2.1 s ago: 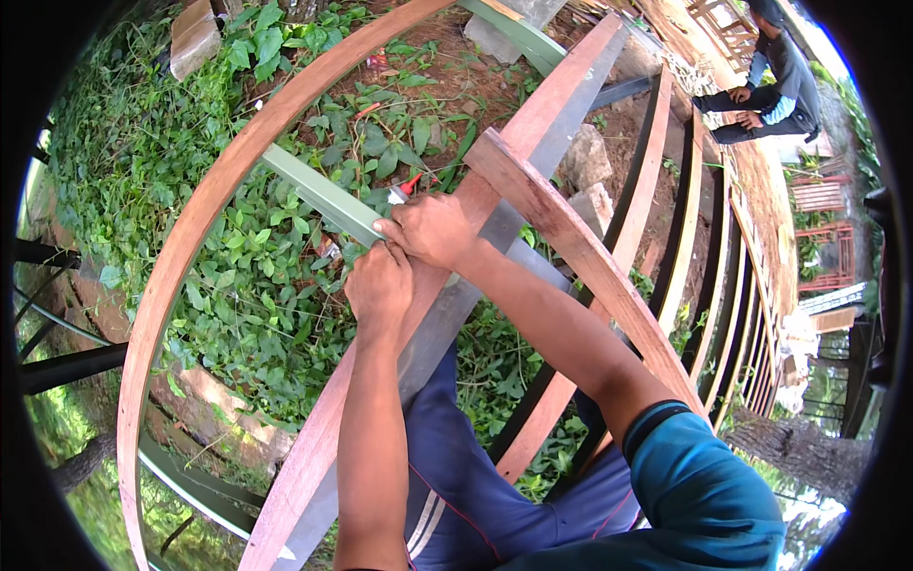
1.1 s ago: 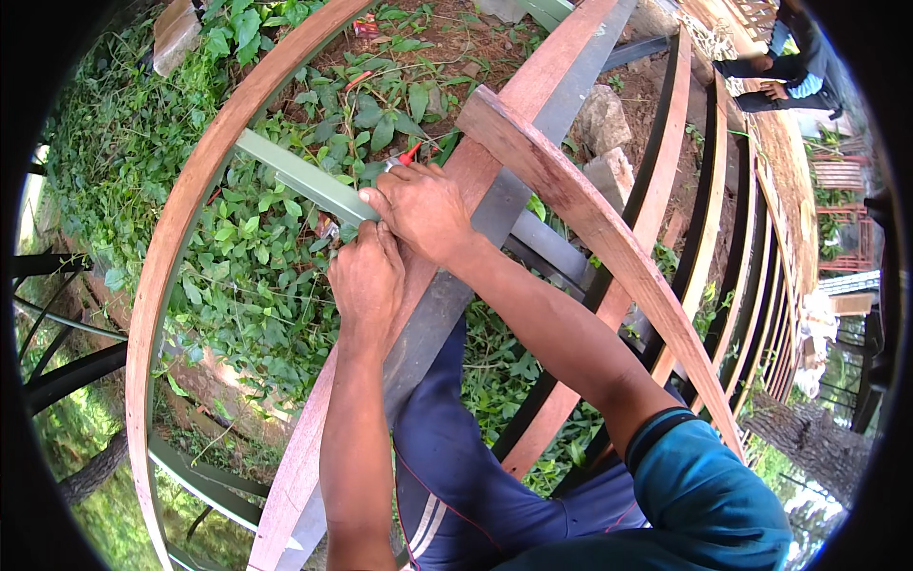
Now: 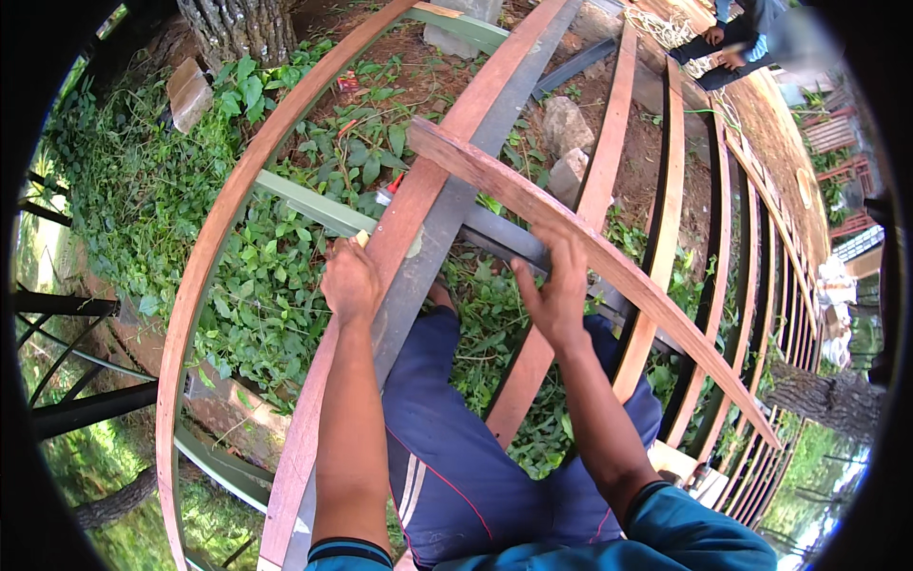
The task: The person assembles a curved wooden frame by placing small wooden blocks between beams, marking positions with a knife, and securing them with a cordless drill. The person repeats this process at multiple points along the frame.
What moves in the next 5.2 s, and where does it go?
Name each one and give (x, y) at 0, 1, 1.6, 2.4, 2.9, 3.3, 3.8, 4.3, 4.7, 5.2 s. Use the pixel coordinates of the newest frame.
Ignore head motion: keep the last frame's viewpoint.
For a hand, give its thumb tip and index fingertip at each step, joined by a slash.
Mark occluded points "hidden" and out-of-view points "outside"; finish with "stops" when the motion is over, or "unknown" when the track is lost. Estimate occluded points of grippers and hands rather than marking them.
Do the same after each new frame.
small square wooden block: (362, 238) hidden (297, 225) (399, 277) (394, 264) (415, 251) stops
left hand: (355, 238)/(349, 247) (357, 235)/(349, 245) (303, 232)/(296, 236) (386, 278)/(386, 272) (373, 266)/(369, 271) (417, 286)/(393, 260) (394, 259)/(388, 253) (377, 242)/(366, 235) (335, 241)/(303, 231) (355, 265)/(334, 275)
right hand: (518, 266)/(535, 237) (572, 251)/(589, 234) (631, 510)/(656, 489) (589, 491)/(596, 476) (593, 479)/(599, 464) (591, 473)/(596, 460) (592, 474)/(597, 460) (614, 481)/(620, 468) (676, 508)/(668, 509) (679, 489)/(674, 486)

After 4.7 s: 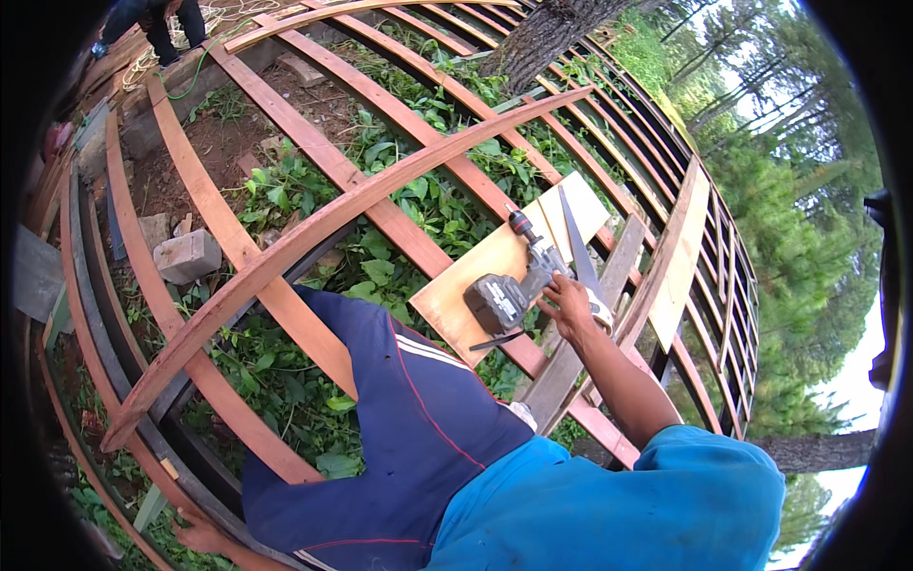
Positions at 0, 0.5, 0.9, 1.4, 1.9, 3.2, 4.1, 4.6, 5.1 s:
grey cordless drill: (528, 285) (535, 264) (471, 304) (146, 460) (139, 458) (105, 465) (150, 469) (253, 437) (370, 435)
left hand: (174, 504)/(171, 517) (188, 500)/(202, 510) (180, 500)/(186, 508) (210, 436)/(212, 411) (178, 440)/(176, 408) (190, 488)/(206, 501) (188, 486)/(190, 507) (192, 486)/(189, 509) (155, 390)/(133, 394)
right hand: (552, 271)/(551, 278) (543, 245)/(536, 249) (494, 248)/(486, 231) (157, 449)/(154, 434) (147, 452)/(147, 440) (126, 468)/(123, 461) (141, 480)/(126, 449) (250, 391)/(240, 328) (421, 368)/(397, 314)

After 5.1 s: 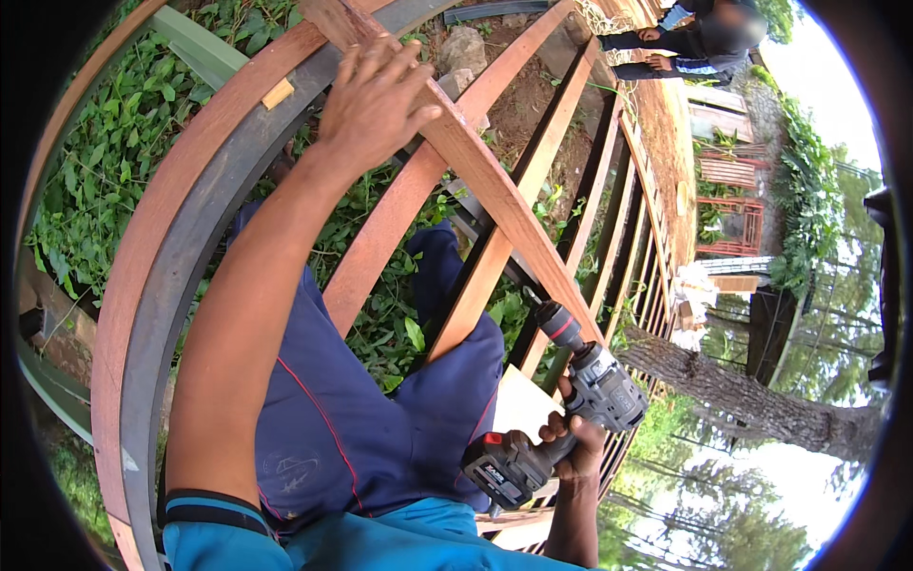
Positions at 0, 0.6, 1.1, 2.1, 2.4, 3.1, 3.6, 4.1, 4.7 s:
grey cordless drill: (573, 424) (582, 392) (576, 437) (561, 448) (553, 452) (557, 445) (549, 511) (528, 464) (535, 436)
left hand: (427, 107)/(413, 63) (467, 184)/(455, 127) (474, 209)/(469, 172) (449, 182)/(442, 140) (453, 182)/(453, 132) (203, 120)/(173, 131) (270, 85)/(268, 46) (357, 115)/(346, 65) (266, 149)/(245, 110)
right hand: (575, 422)/(570, 383) (558, 409)/(541, 380) (537, 456)/(523, 430) (545, 451)/(528, 425) (538, 449)/(522, 423) (538, 448)/(524, 417) (522, 505)/(518, 486) (509, 449)/(509, 432) (511, 427)/(494, 424)

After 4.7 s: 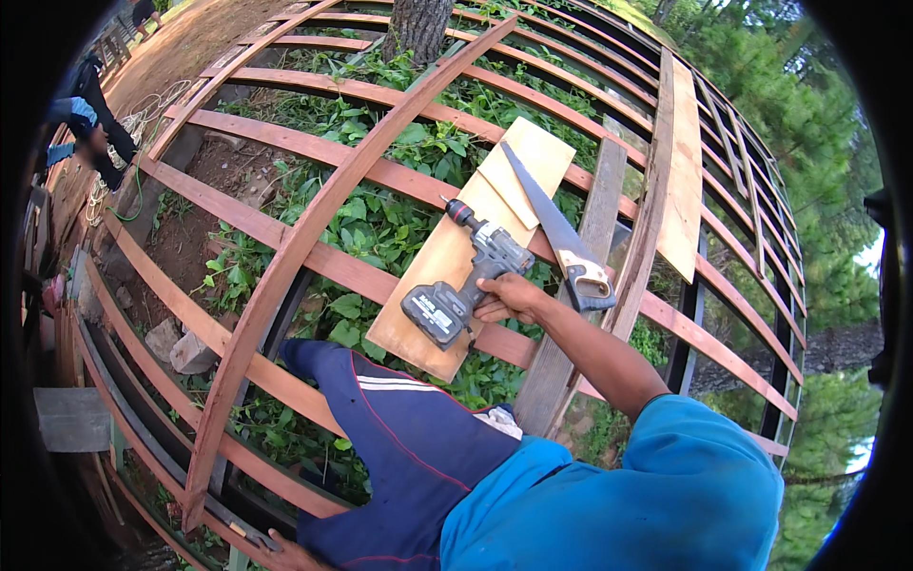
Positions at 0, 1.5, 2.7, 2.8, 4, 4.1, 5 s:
small square wooden block: (237, 530) (263, 526) (287, 551) (287, 548) (291, 556) stops
pale wooden strip: (509, 187) (286, 381) (245, 507) (237, 499) (240, 507) (241, 506) (254, 515)
left hand: (266, 527)/(255, 536) (277, 530)/(259, 520) (281, 543)/(290, 530) (278, 540)/(290, 525) (289, 559)/(283, 543) (298, 566)/(290, 550) (297, 564)/(285, 552)
right hand: (479, 279)/(478, 296) (324, 386)/(296, 353) (254, 508)/(244, 492) (250, 507)/(241, 487) (249, 499)/(229, 497) (250, 498)/(232, 496) (273, 511)/(245, 506)

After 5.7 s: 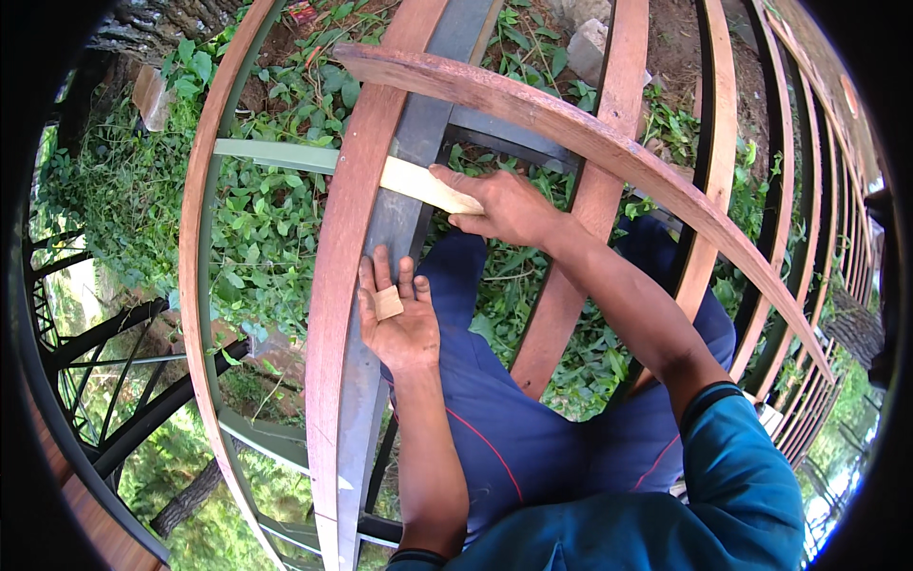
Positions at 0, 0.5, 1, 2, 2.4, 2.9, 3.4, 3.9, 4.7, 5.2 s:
small square wooden block: (387, 303) (406, 301) (512, 365) (675, 452) hidden hidden hidden hidden hidden hidden
pale wooden strip: (432, 188) (429, 190) (525, 331) (692, 500) (580, 368) (509, 297) (518, 256) (525, 242) (515, 244) (502, 266)
hand saw: hidden hidden (727, 468) (727, 468) (727, 468) (727, 468) (727, 466) (724, 462) (783, 568) (747, 564)
left hand: (357, 290)/(366, 257) (380, 277)/(411, 273) (436, 266)/(446, 256) (714, 498)/(719, 470) (591, 355)/(565, 317) (479, 277)/(465, 269) (481, 245)/(472, 246) (489, 239)/(482, 234) (476, 250)/(469, 248) (484, 271)/(484, 271)
right hand: (463, 221)/(438, 167) (454, 228)/(443, 167) (536, 380)/(547, 334) (700, 434)/(695, 429) (745, 414)/(752, 410) (740, 413)/(747, 406) (702, 489)/(714, 487) (669, 488)/(689, 480) (741, 568)/(750, 569) outside

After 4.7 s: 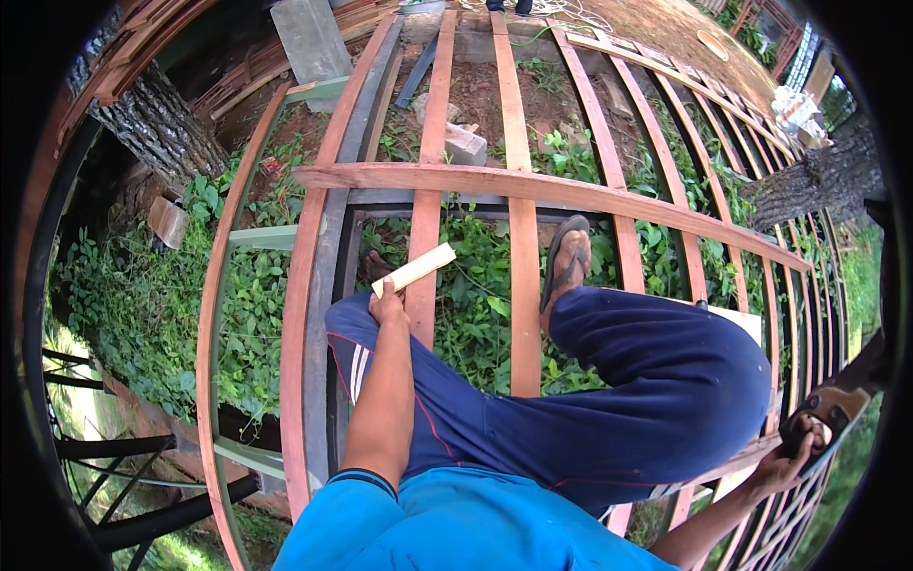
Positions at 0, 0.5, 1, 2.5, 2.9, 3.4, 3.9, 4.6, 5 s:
pale wooden strip: (414, 270) (410, 287) (416, 291) (425, 295) (431, 295) (431, 295) (436, 293) (433, 292) (431, 287)
hand saw: (853, 378) (573, 252) (419, 329) (377, 295) (377, 299) (367, 308) (375, 297) (366, 308) (378, 288)
left hand: (387, 277)/(386, 282) (397, 292)/(401, 297) (380, 296)/(396, 305) (389, 299)/(410, 311) (380, 298)/(405, 312) (378, 299)/(402, 313) (384, 302)/(406, 316) (381, 299)/(406, 309) (378, 296)/(402, 308)
right hand: (804, 437)/(818, 430) (707, 437)/(700, 380) (488, 401)/(500, 383) (438, 354)/(433, 310) (437, 361)/(432, 329) (426, 380)/(418, 340) (428, 354)/(424, 322) (419, 371)/(416, 332) (419, 343)/(420, 318)

